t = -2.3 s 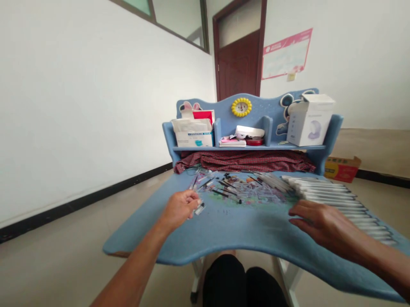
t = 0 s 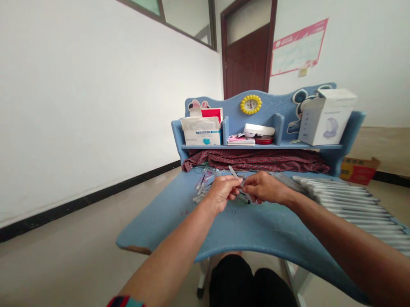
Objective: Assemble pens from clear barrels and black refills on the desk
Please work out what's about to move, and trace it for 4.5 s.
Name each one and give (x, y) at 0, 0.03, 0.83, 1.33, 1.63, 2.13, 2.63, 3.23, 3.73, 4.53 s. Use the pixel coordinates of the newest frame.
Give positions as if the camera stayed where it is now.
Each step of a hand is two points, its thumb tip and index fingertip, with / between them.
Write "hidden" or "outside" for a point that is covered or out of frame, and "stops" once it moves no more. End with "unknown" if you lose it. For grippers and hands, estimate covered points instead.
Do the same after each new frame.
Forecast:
clear pen barrel: (236, 177) (235, 177) (212, 174) (210, 175) (211, 176) (215, 177) (211, 178) (217, 178) (223, 180) (227, 181)
left hand: (244, 180)/(241, 184) (243, 179)/(240, 182) (220, 173)/(219, 177) (218, 173)/(216, 177) (219, 174)/(218, 178) (221, 175)/(220, 178) (213, 173)/(211, 175) (219, 174)/(219, 176) (224, 175)/(224, 178) (231, 178)/(230, 182)
right hand: (245, 187)/(249, 194) (246, 184)/(250, 192) (267, 199)/(267, 205) (271, 211)/(270, 217) (269, 210)/(269, 217) (245, 187)/(246, 193) (245, 195)/(246, 198) (241, 193)/(243, 190) (236, 193)/(242, 185) (240, 203)/(240, 192)

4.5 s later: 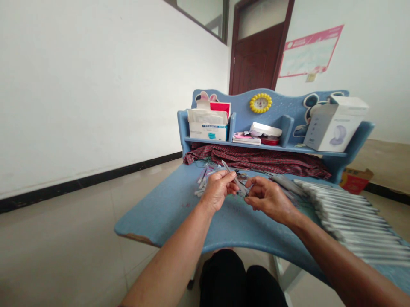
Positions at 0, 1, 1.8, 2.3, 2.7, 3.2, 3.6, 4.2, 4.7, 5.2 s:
right hand: (246, 200)/(246, 189) (247, 204)/(249, 195) (249, 198)/(254, 197) (247, 195)/(253, 195) (249, 194)/(251, 194) (250, 192)/(251, 202) (248, 195)/(251, 197) (248, 195)/(250, 202) (248, 197)/(250, 201) (252, 191)/(252, 202)

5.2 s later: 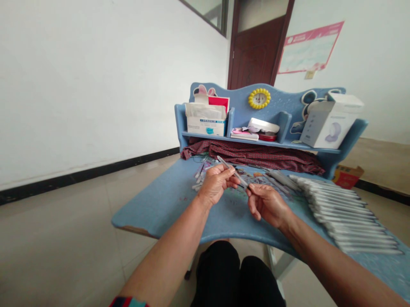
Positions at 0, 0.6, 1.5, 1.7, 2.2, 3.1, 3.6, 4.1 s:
clear pen barrel: (233, 171) (233, 170) (234, 171) (234, 172) (233, 171) (232, 176) (218, 168) (212, 164)
left hand: (237, 170)/(235, 172) (236, 170)/(236, 171) (238, 170)/(238, 172) (238, 170)/(237, 171) (235, 169)/(234, 169) (235, 171)/(239, 177) (221, 164)/(225, 167) (211, 162)/(214, 163)
right hand: (249, 185)/(248, 196) (251, 182)/(248, 193) (251, 183)/(251, 195) (253, 181)/(250, 193) (250, 183)/(248, 195) (245, 187)/(246, 190) (245, 195)/(244, 198) (246, 198)/(249, 201)

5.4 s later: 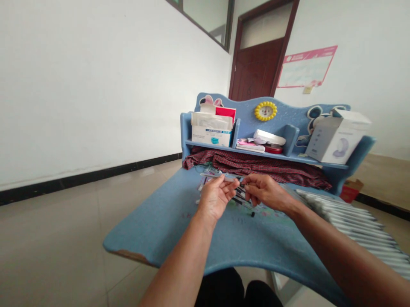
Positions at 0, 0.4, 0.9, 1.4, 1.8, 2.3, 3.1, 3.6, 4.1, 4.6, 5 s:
clear pen barrel: (220, 178) (230, 178) (231, 179) (231, 180) (232, 180) (232, 180) (232, 181) (233, 181) (238, 183) (244, 177) (246, 177)
left hand: (225, 176)/(227, 179) (235, 179)/(239, 182) (240, 180)/(239, 184) (242, 182)/(239, 185) (242, 184)/(240, 186) (242, 185)/(241, 187) (243, 185)/(242, 188) (245, 185)/(243, 188) (253, 192)/(252, 191) (263, 191)/(262, 186) (263, 191)/(262, 187)
right hand: (245, 188)/(241, 188) (252, 192)/(247, 193) (252, 194)/(246, 194) (250, 194)/(247, 196) (249, 197)/(246, 200) (246, 197)/(248, 198) (248, 194)/(249, 202) (250, 191)/(250, 202) (256, 191)/(256, 205) (262, 186)/(261, 201) (265, 187)/(261, 202)

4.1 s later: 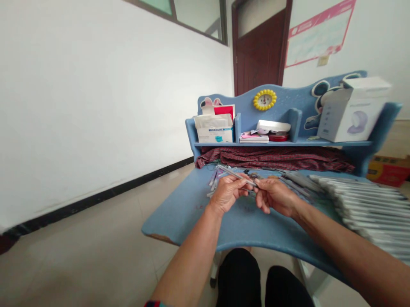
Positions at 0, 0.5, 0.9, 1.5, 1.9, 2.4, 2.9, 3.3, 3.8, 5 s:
clear pen barrel: (236, 175) (238, 168) (238, 169) (246, 169) (244, 172) (247, 181) (241, 191) (242, 191) (243, 189) (248, 182)
small clear pen cap: hidden hidden hidden (221, 193) (219, 193) (216, 190) (218, 190) (217, 190) (218, 186) (229, 176)
left hand: (248, 181)/(250, 180) (255, 179)/(256, 175) (255, 179)/(255, 176) (227, 205)/(227, 202) (221, 206)/(221, 208) (219, 198)/(218, 196) (219, 193)/(216, 190) (218, 190)/(216, 188) (220, 188)/(217, 186) (231, 174)/(227, 175)
right hand: (254, 180)/(255, 193) (257, 175)/(257, 188) (259, 176)/(257, 189) (259, 177)/(264, 186) (258, 179)/(263, 187) (259, 185)/(264, 191) (258, 193)/(263, 197) (258, 193)/(262, 198) (258, 192)/(264, 196) (258, 186)/(263, 190)

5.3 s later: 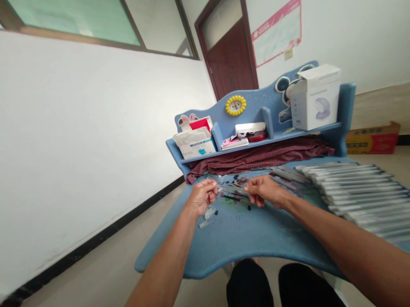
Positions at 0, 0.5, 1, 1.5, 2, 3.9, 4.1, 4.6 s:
clear pen barrel: (234, 188) (238, 187) (238, 189) (238, 187) (293, 178) (282, 169) (270, 175) hidden
small clear pen cap: (218, 188) (223, 182) (222, 186) (224, 183) (220, 179) (208, 186) hidden hidden
left hand: (219, 185)/(216, 185) (224, 182)/(221, 182) (223, 186)/(219, 187) (224, 181)/(224, 183) (221, 179)/(221, 182) (210, 189)/(210, 192) (207, 193)/(209, 194) (200, 194)/(202, 196)
right hand: (243, 191)/(249, 195) (241, 189)/(250, 196) (241, 193)/(246, 200) (243, 190)/(243, 190) (313, 175)/(317, 182) (285, 171)/(288, 176) (277, 181)/(280, 183) (279, 181)/(277, 181)

